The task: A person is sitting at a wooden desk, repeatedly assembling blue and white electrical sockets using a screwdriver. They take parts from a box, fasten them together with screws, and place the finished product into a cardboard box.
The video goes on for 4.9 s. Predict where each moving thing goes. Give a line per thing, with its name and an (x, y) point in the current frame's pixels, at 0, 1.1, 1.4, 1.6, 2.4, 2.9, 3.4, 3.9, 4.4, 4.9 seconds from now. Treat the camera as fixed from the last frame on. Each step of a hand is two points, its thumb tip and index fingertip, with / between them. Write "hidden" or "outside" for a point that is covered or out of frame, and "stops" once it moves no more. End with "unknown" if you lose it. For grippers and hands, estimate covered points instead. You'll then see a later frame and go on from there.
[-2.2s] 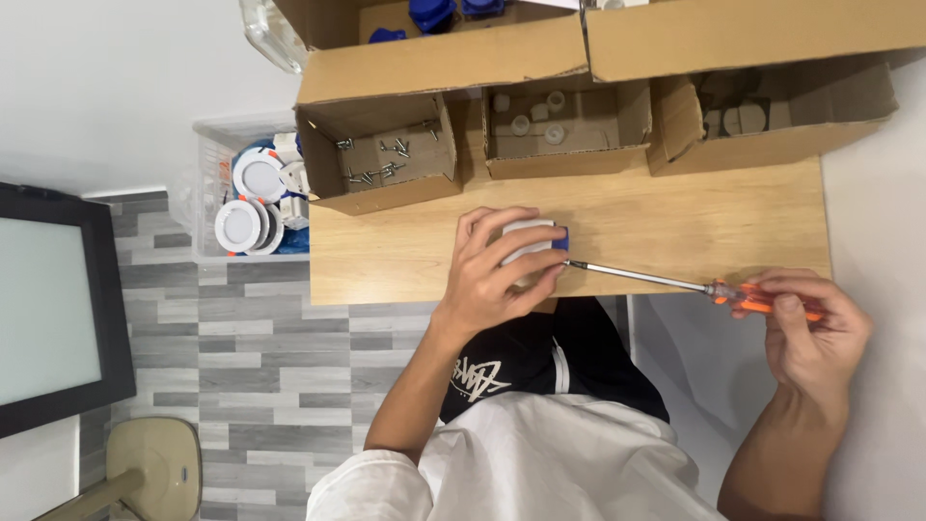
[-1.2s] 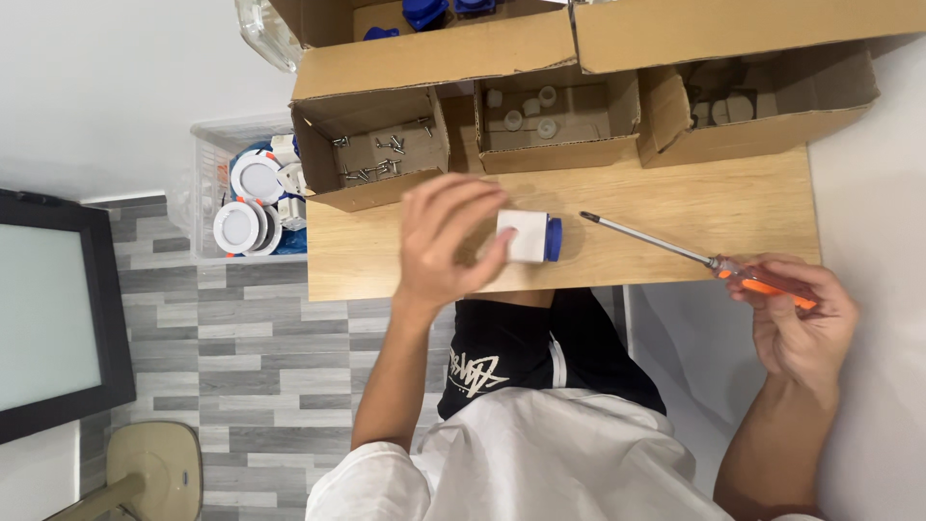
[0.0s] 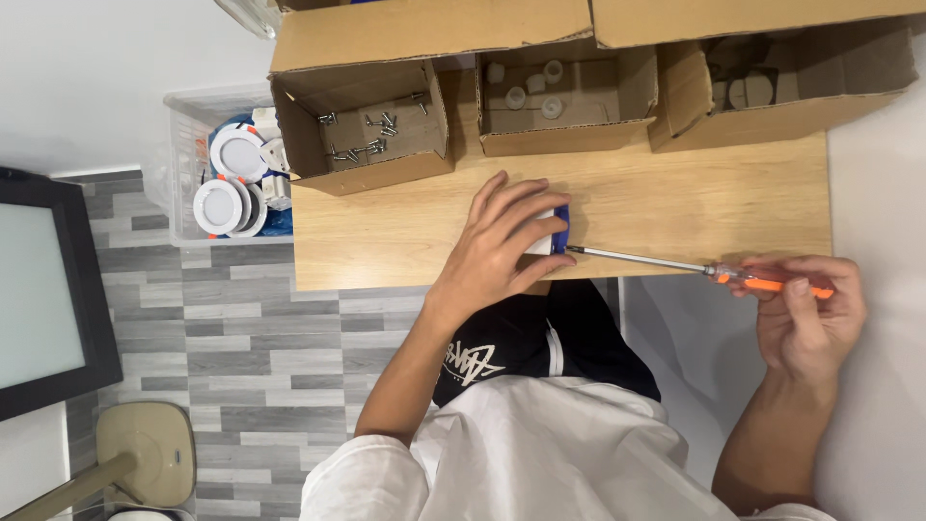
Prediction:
orange-handled screwdriver: (703, 269) (687, 274) stops
left hand: (575, 262)/(563, 230) (568, 260)/(563, 234) (569, 257)/(565, 233) (569, 255)/(566, 233) (571, 255)/(568, 233) (570, 252)/(572, 234) (571, 248)/(578, 231) (569, 248)/(576, 233) (561, 247)/(575, 232) (559, 249)/(576, 232)
right hand: (799, 278)/(792, 268) (753, 286)/(754, 273) (745, 305)/(760, 296) (777, 279)/(736, 264) (759, 291)/(743, 267) (746, 290)/(750, 280) (759, 266)/(739, 266) (739, 296)/(762, 278) (746, 284)/(745, 273) (761, 261)/(738, 270)

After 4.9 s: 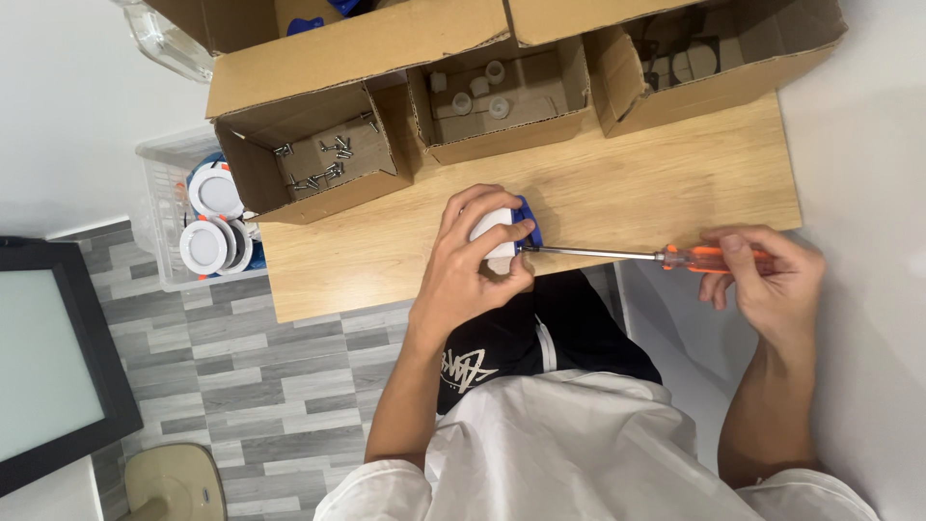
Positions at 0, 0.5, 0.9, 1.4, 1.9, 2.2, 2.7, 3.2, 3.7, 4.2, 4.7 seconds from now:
orange-handled screwdriver: (655, 258) (658, 249) (657, 254) (659, 247) (661, 252) (665, 248) (673, 258) (688, 243) (670, 207) (642, 201) (631, 198)
left hand: (518, 250)/(530, 231) (516, 250)/(530, 231) (517, 249)/(532, 230) (517, 249)/(530, 230) (519, 248)/(528, 231) (520, 249)/(529, 233) (529, 248)/(528, 231) (483, 231)/(476, 222) (502, 243)/(490, 212) (558, 261)/(544, 195) (542, 258)/(548, 199)
right hand: (727, 233)/(708, 244) (715, 264)/(734, 248) (727, 234)/(716, 227) (727, 261)/(741, 231) (730, 261)/(741, 241) (724, 267)/(745, 246) (757, 257)/(749, 247) (776, 251)/(770, 242) (737, 211)/(738, 208) (666, 211)/(665, 195) (623, 218)/(627, 191)

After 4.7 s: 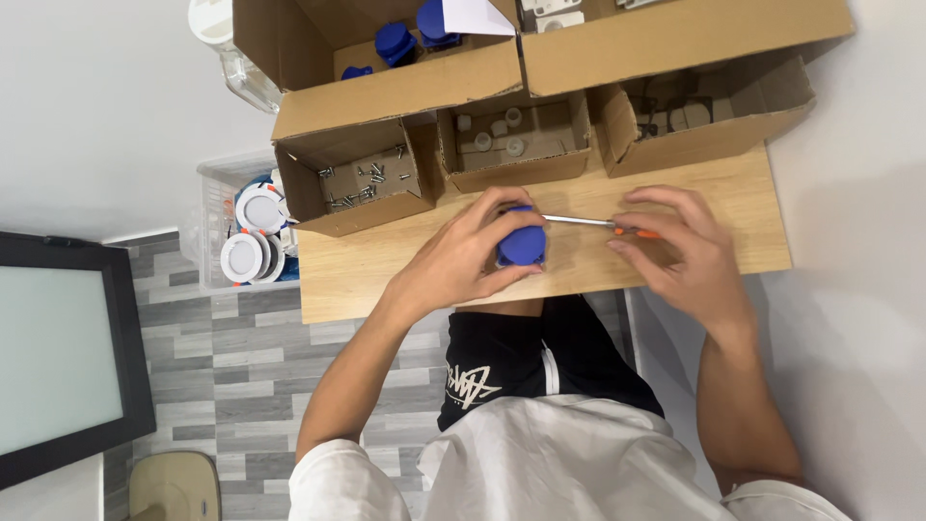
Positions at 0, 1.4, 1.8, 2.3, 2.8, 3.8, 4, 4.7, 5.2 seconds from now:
orange-handled screwdriver: (615, 224) (600, 212) (600, 212) (600, 212) (569, 218) (479, 32) (482, 19) outside (471, 13)
blue socket with flip lid and black back: (522, 240) (661, 96) (558, 22) outside (104, 18) (184, 19) (192, 5) outside (267, 12)
white socket housing: (501, 258) (511, 240) stops
left hand: (537, 273)/(544, 221) (675, 169)/(705, 39) (613, 101)/outside (143, 17)/outside outside outside outside outside outside
right hand: (611, 243)/(614, 220) (746, 88)/(740, 38) (770, 72)/(749, 70) (673, 138)/(662, 136) (587, 237)/(581, 219) (591, 24)/(547, 8) (608, 1)/outside outside outside

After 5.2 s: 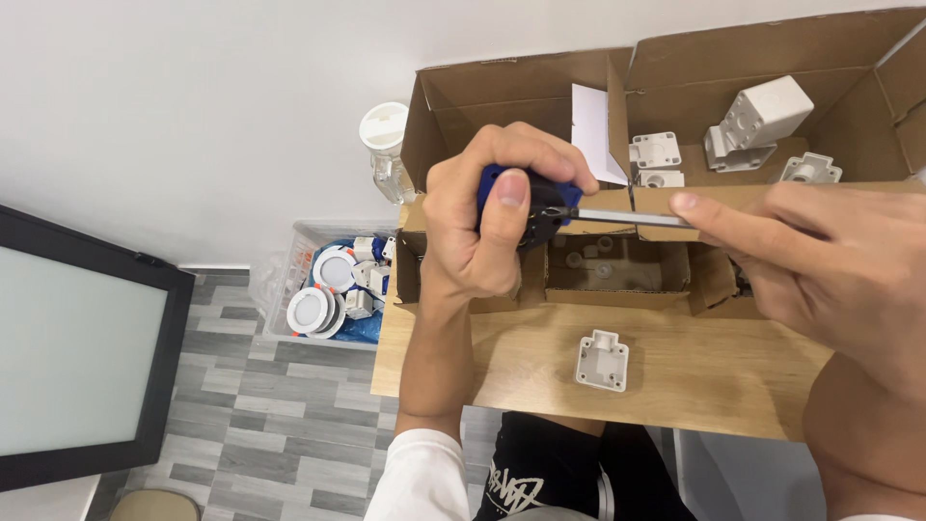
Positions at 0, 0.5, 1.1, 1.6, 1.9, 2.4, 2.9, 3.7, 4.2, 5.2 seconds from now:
orange-handled screwdriver: (673, 221) (734, 231) (677, 221) (624, 215) (626, 238) (659, 242) (713, 246) (716, 212) (899, 147) (728, 271)
blue socket with flip lid and black back: (531, 201) (513, 202) (534, 193) (510, 165) (505, 194) (499, 199) (521, 195) (499, 162) (571, 174) (632, 190)
left hand: (520, 175)/(559, 172) (485, 179)/(534, 167) (510, 151)/(563, 166) (490, 126)/(533, 143) (485, 159)/(534, 161) (463, 164)/(518, 164) (486, 149)/(544, 162) (456, 157)/(518, 118) (619, 242)/(559, 117) (658, 239)/(676, 125)
right hand: (746, 194)/(686, 195) (816, 234)/(746, 208) (758, 189)/(692, 206) (661, 226)/(620, 198) (648, 249)/(618, 222) (711, 208)/(650, 218) (732, 205)/(634, 211) (717, 215)/(697, 196) (886, 156)/(834, 130) (656, 255)/(707, 184)

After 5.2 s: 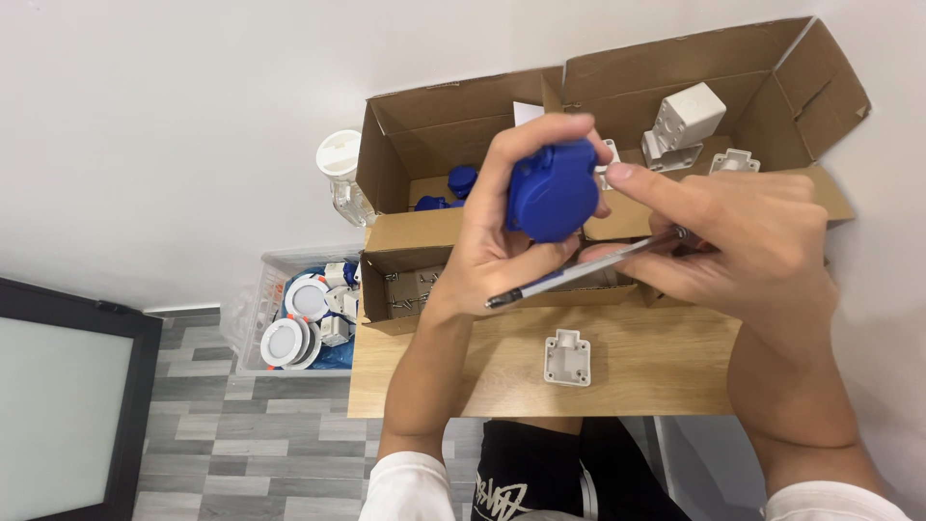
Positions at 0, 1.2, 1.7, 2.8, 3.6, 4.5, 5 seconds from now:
orange-handled screwdriver: (629, 250) (736, 269) (803, 153) (633, 275) (638, 275) (708, 264) (731, 271)
blue socket with flip lid and black back: (553, 190) (575, 217) (590, 214) (584, 207) (583, 212) (594, 210) (603, 196)
left hand: (583, 231)/(578, 130) (536, 178)/(627, 164) (546, 188)/(621, 181) (556, 198)/(618, 127) (567, 227)/(618, 132) (603, 232)/(605, 161) (600, 229)/(595, 154)
right hand: (590, 248)/(623, 180) (659, 265)/(617, 182) (713, 167)/(662, 166) (580, 251)/(625, 156) (577, 252)/(619, 165) (636, 204)/(632, 161) (641, 199)/(647, 162)

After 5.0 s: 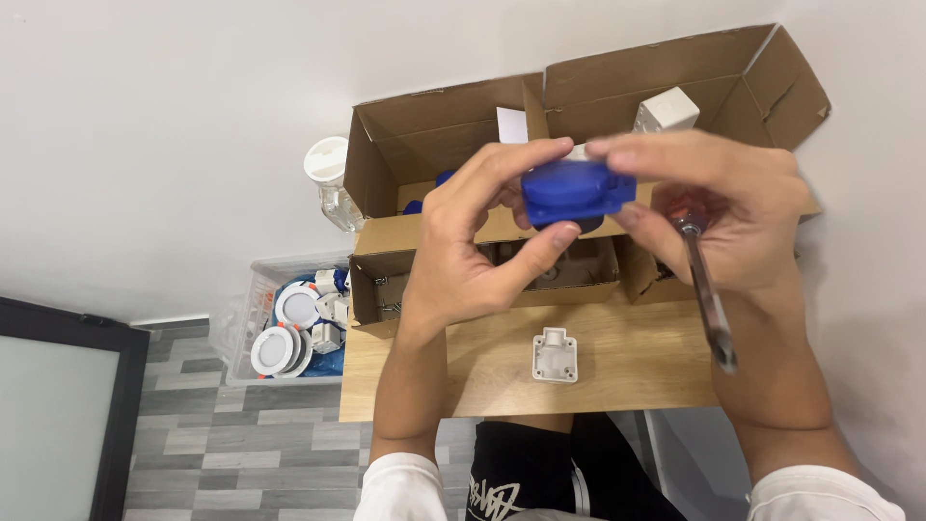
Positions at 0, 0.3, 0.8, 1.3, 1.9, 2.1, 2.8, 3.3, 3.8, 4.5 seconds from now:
orange-handled screwdriver: (697, 260) (701, 229) (682, 234) (687, 209) (733, 221) (720, 215) (721, 197) (701, 201) (695, 190) (716, 204)
blue socket with flip lid and black back: (576, 192) (570, 184) (566, 178) (565, 178) (570, 184) (569, 181) (562, 175) (561, 187) (561, 173) (557, 177)
left hand: (573, 223)/(566, 152) (566, 220)/(565, 154) (543, 195)/(564, 146) (565, 216)/(555, 142) (574, 221)/(581, 187) (559, 217)/(571, 166) (569, 207)/(566, 166) (556, 200)/(558, 129) (564, 203)/(561, 150) (566, 208)/(558, 136)
right hand: (613, 195)/(616, 159) (618, 189)/(620, 139) (598, 193)/(618, 164) (598, 191)/(613, 141) (627, 183)/(616, 125) (611, 196)/(615, 145) (620, 180)/(603, 132) (605, 186)/(610, 157) (601, 184)/(605, 132) (604, 196)/(612, 124)

